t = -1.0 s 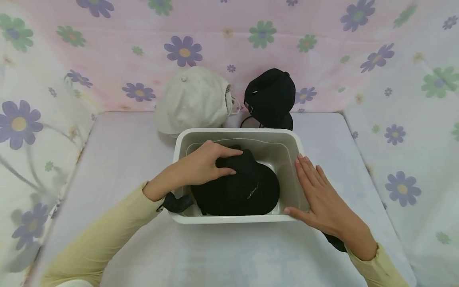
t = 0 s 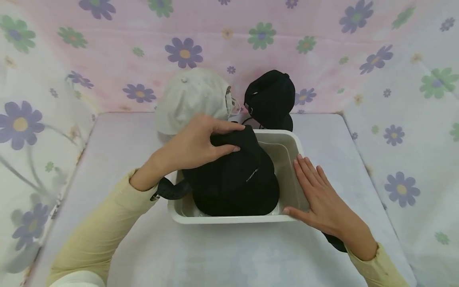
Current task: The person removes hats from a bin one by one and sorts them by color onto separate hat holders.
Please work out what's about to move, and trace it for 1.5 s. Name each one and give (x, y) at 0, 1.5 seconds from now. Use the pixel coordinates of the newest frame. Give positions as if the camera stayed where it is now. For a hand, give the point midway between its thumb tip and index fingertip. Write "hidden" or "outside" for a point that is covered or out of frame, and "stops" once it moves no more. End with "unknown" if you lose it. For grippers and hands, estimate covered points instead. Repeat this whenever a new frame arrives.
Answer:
black cap with thin white lettering: (229, 166) (261, 109)
left hand: (237, 140) (268, 60)

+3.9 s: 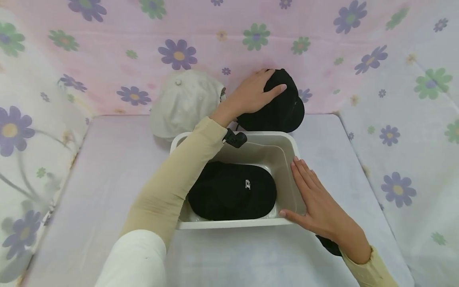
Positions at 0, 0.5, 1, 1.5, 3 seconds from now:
left hand: (275, 78) (241, 81) (226, 82) (227, 92) (240, 87)
right hand: (281, 189) (292, 177) (309, 124) (295, 120) (294, 110)

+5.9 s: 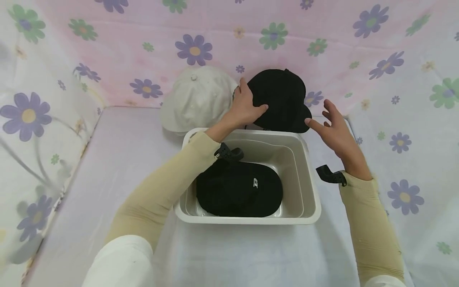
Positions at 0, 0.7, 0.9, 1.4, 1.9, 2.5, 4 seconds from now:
left hand: (250, 91) (259, 88) (255, 92) (231, 111) (195, 140) (187, 165) (196, 167)
right hand: (312, 108) (303, 136) (298, 145) (287, 166) (261, 162) (224, 162) (217, 190)

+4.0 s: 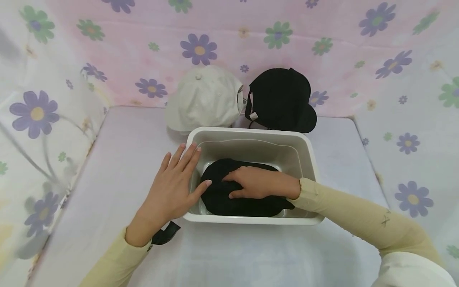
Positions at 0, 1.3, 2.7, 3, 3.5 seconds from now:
black cap with white logo: (242, 189) (241, 185) (294, 128) (321, 91) (326, 67)
right hand: (220, 189) (237, 183) (322, 98) (354, 61) (350, 29)

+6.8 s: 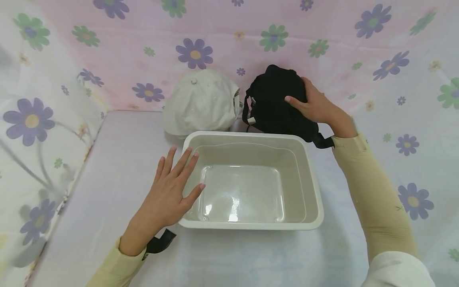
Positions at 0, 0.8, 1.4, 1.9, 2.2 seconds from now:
left hand: (196, 170) (223, 139) (261, 83) (259, 79) (258, 75)
right hand: (288, 86) (316, 98) (321, 106) (313, 112) (310, 112)

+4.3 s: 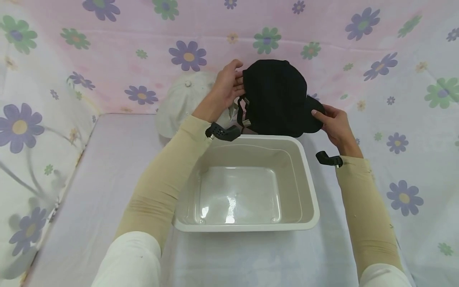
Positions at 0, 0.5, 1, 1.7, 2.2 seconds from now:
left hand: (242, 68) (247, 77) (248, 87) (250, 94) (253, 96)
right hand: (309, 107) (311, 102) (311, 101) (302, 115) (297, 117)

